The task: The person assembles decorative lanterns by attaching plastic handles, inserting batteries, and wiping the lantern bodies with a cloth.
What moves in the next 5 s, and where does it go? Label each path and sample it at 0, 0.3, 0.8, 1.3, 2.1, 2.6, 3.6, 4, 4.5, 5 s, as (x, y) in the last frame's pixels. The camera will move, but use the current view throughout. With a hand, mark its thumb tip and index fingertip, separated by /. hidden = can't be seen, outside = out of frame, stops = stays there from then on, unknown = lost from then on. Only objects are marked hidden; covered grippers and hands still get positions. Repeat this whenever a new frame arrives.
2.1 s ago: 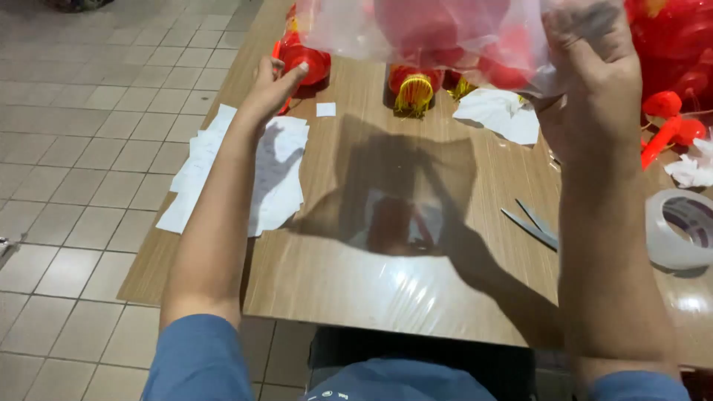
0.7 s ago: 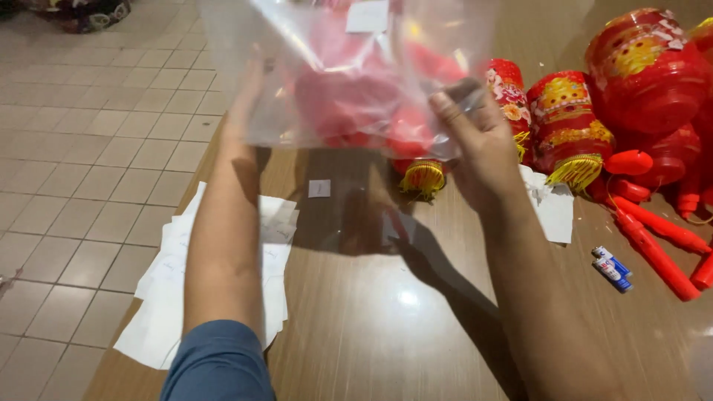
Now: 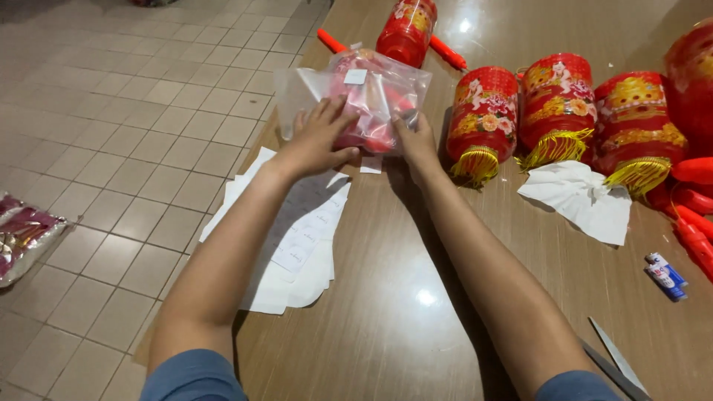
red lantern in clear plastic bag: (359, 102) (358, 102) (368, 118) stops
small white square label: (371, 165) (371, 165) (386, 197) (379, 304) (359, 295) stops
white wiping tissue: (577, 197) (577, 197) (577, 197) (577, 197) (577, 197) (565, 203) outside outside outside outside
left hand: (358, 153)/(361, 118) (359, 145)/(374, 121) (348, 137)/(362, 126) (411, 257)/(411, 229) (435, 311)/(424, 244) (504, 342)/(503, 320) (501, 324)/(499, 313) (505, 327)/(501, 317) (502, 325)/(500, 316) (497, 324)/(495, 319)
right hand: (387, 115)/(394, 114) (385, 149)/(390, 143) (366, 233)/(371, 204) (371, 387)/(364, 331) (683, 310)/(695, 298) (557, 212)/(603, 185) outside outside outside outside

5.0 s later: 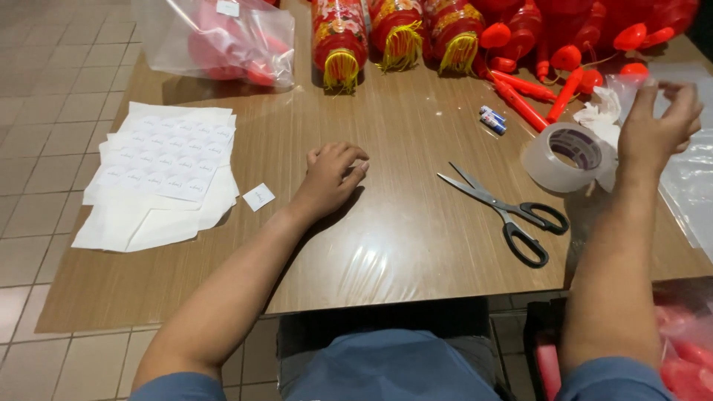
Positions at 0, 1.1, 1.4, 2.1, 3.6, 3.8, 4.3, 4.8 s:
red decorated lantern with yellow tassels: (339, 36) (328, 30) (345, 97) (432, 211) (411, 108) stops
red plastic handle tube: hidden hidden (301, 18) (330, 127) (348, 150) (358, 161) (357, 164) (349, 179)
red handle cap with wire: hidden hidden hidden hidden (372, 119) (390, 136) (393, 133) (384, 142)
left hand: (365, 166)/(366, 168) (340, 142)/(344, 138) (327, 125)/(328, 122) (343, 170)/(343, 161) (363, 160)/(352, 138) (365, 176)/(357, 156) (375, 169)/(365, 152) (357, 159)/(376, 169)
right hand: (650, 82)/(657, 89) (314, 42)/(355, 12) (343, 129)/(372, 77) (510, 235)/(485, 183) (392, 101)/(401, 116) (363, 126)/(370, 157) (373, 124)/(387, 158) (362, 139)/(373, 178)

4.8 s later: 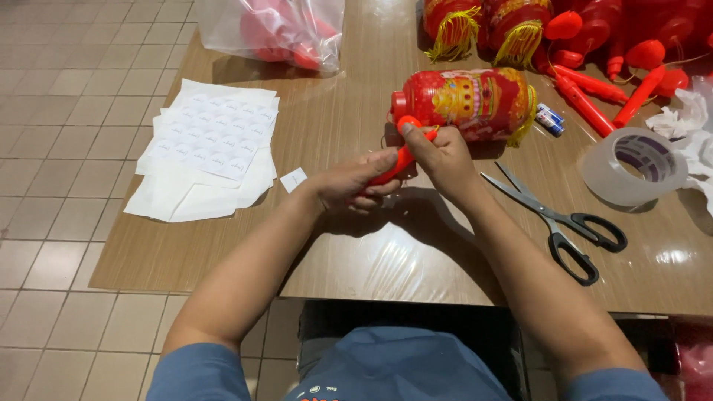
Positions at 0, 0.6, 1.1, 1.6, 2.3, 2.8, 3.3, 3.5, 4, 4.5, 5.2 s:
red plastic handle tube: (385, 173) (377, 181) (394, 162) (400, 153) (399, 155) (377, 185) (361, 145) (384, 147) (401, 156) (398, 159) (408, 172)
red handle cap with wire: (426, 136) (417, 139) (424, 131) (424, 130) (430, 131) (424, 135) (414, 180) (400, 190) stops
pair of blue and white batteries: (549, 119) (549, 119) (549, 119) (549, 119) (549, 119) (549, 119) (549, 119) (549, 119) (544, 113) (551, 108) (465, 128)
left hand: (396, 152)/(415, 164) (405, 164)/(405, 174) (417, 166)/(414, 159) (401, 169)/(406, 137) (406, 166)/(402, 138) (401, 155)/(411, 161) (367, 123)/(373, 115) (393, 145)/(391, 126) (410, 163)/(407, 141) (407, 163)/(404, 137) (419, 184)/(417, 156)
right hand: (404, 131)/(412, 173) (394, 129)/(412, 169) (413, 124)/(426, 162) (411, 121)/(425, 160) (415, 120)/(431, 158) (403, 124)/(416, 167) (392, 191)/(419, 202) (429, 161)/(442, 182) (531, 115)/(550, 101) (544, 108)/(556, 110) (475, 79)/(463, 116)

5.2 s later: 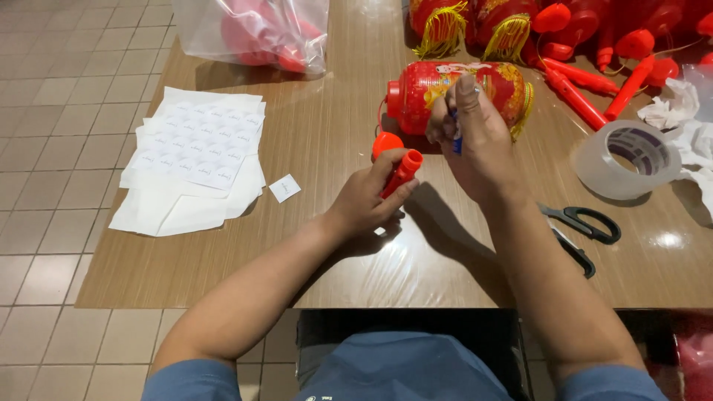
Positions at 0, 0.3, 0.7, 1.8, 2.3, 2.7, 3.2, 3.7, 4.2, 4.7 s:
red plastic handle tube: (401, 175) (412, 187) (402, 174) (396, 166) (331, 123) (365, 134) (381, 142) (386, 144) (383, 145) (386, 152)
red handle cap with wire: (389, 204) (389, 204) (389, 204) hidden (373, 203) (400, 134) (407, 136) (403, 144) (402, 145) (402, 152)
pair of blue and white batteries: (457, 131) (430, 147) (412, 145) (403, 143) (317, 92) (371, 113) (397, 133) hidden hidden hidden
left hand: (412, 187)/(409, 158) (421, 196)/(419, 173) (410, 179)/(405, 158) (405, 173)/(400, 150) (338, 115)/(327, 97) (377, 138)/(370, 109) (388, 153)/(394, 123) (381, 170)/(396, 129) (386, 157)/(400, 126) (387, 165)/(400, 139)
right hand: (466, 80)/(455, 118) (450, 101)/(424, 123) (430, 110)/(411, 130) (422, 111)/(407, 89) (379, 216)/(365, 187) (405, 145)/(406, 124) (408, 156)/(407, 127) (413, 159)/(409, 133) (413, 152)/(409, 127) (411, 162)/(406, 136)

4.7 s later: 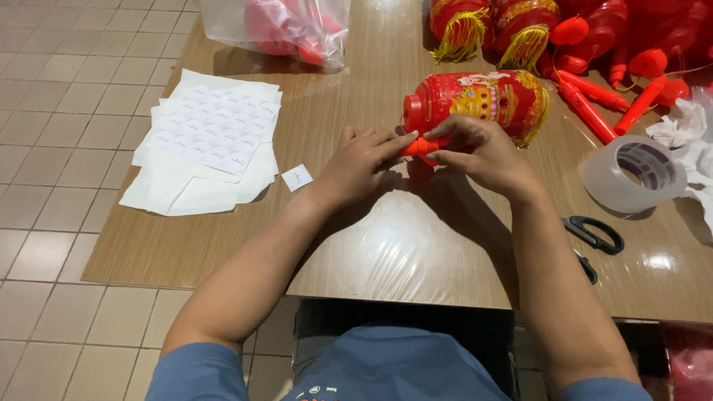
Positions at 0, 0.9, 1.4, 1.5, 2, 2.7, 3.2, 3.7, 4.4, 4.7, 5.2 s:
red plastic handle tube: (403, 148) (403, 151) (396, 158) (395, 160) (389, 167) (392, 160) (397, 151) (391, 146) (389, 140) (387, 149) (386, 141)
red handle cap with wire: (428, 146) (426, 147) (424, 152) (423, 154) (418, 158) (421, 150) (419, 144) (419, 142) (420, 139) (416, 141) (422, 140)
left hand: (404, 161)/(418, 137) (403, 161)/(412, 140) (398, 160)/(417, 148) (396, 159)/(415, 149) (397, 167)/(416, 159) (407, 168)/(409, 148) (403, 164)/(406, 147) (388, 163)/(398, 138) (392, 152)/(388, 136) (392, 156)/(387, 154) (393, 155)/(392, 132)
right hand: (428, 159)/(425, 133) (421, 159)/(420, 138) (421, 165)/(417, 148) (420, 166)/(415, 149) (416, 172)/(413, 154) (419, 148)/(415, 147) (420, 138)/(421, 152) (423, 133)/(422, 156) (421, 129)/(419, 156) (415, 135)/(414, 152) (412, 146)/(414, 125)

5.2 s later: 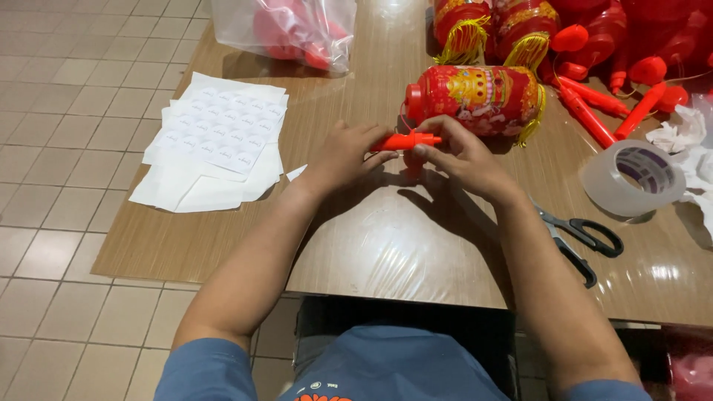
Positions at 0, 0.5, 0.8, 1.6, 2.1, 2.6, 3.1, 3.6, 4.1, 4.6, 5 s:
red plastic handle tube: (389, 143) (399, 140) (398, 140) (397, 156) (398, 149) (406, 150) (403, 142) (391, 125) (358, 111) (363, 111) (373, 113)
red handle cap with wire: (423, 140) (421, 140) (431, 139) (428, 145) (437, 136) (433, 131) (433, 122) (413, 102) (366, 74) (374, 74) (387, 83)
left hand: (396, 156)/(394, 133) (402, 150)/(398, 136) (400, 152)/(398, 134) (405, 167)/(403, 161) (408, 165)/(405, 145) (412, 154)/(417, 145) (409, 149)/(407, 144) (392, 131)/(396, 135) (357, 104)/(369, 119) (360, 108)/(372, 121) (372, 118)/(381, 127)
right hand: (414, 147)/(415, 127) (428, 128)/(421, 144) (422, 148)/(420, 130) (421, 147)/(415, 144) (428, 137)/(426, 135) (444, 118)/(432, 109) (461, 105)/(445, 102) (497, 90)/(477, 105) (494, 91)/(472, 112) (485, 94)/(466, 115) (469, 100)/(456, 119)

